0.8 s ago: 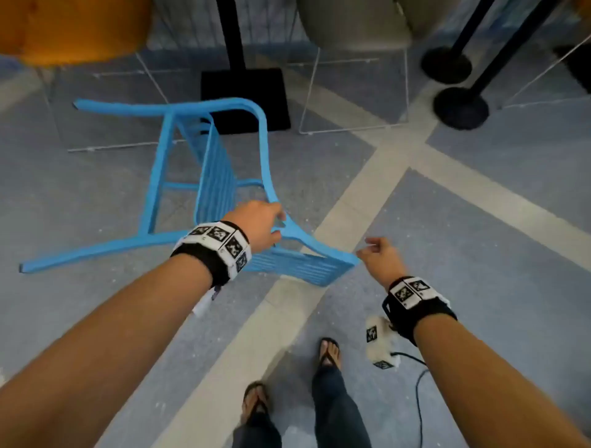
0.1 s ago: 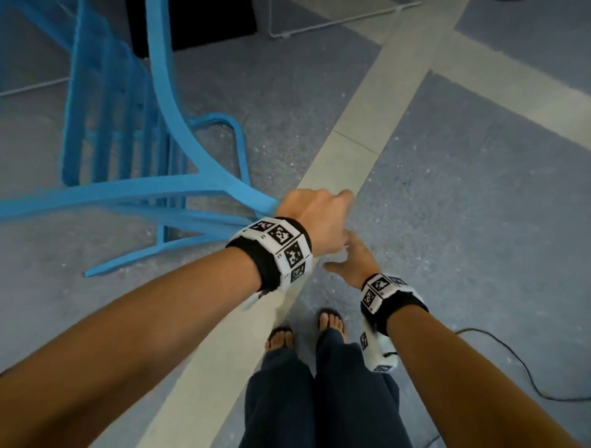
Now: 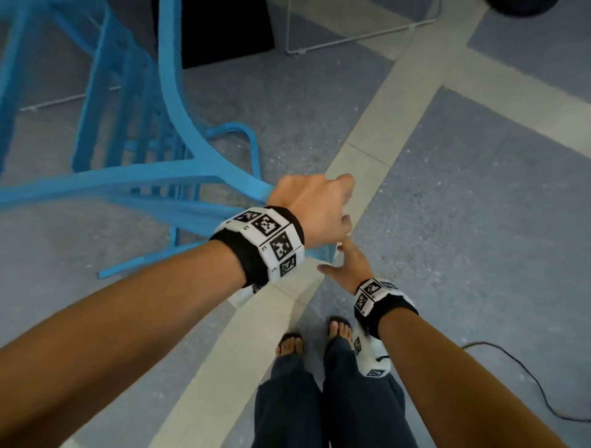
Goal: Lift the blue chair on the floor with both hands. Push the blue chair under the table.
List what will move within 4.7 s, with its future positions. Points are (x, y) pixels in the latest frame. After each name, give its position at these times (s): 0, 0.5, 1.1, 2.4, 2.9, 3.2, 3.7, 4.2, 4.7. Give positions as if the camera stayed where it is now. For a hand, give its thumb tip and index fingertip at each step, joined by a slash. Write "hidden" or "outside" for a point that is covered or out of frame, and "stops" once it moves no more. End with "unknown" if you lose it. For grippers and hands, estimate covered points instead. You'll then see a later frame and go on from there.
blue slatted chair: (157, 162) outside hidden outside outside outside outside outside outside
left hand: (354, 211)/(344, 199) (166, 160)/(170, 177) unknown
right hand: (319, 268)/(332, 240) (239, 233)/(251, 227) (97, 51)/(153, 48) (55, 228)/(176, 266) outside/(126, 10) outside outside outside outside

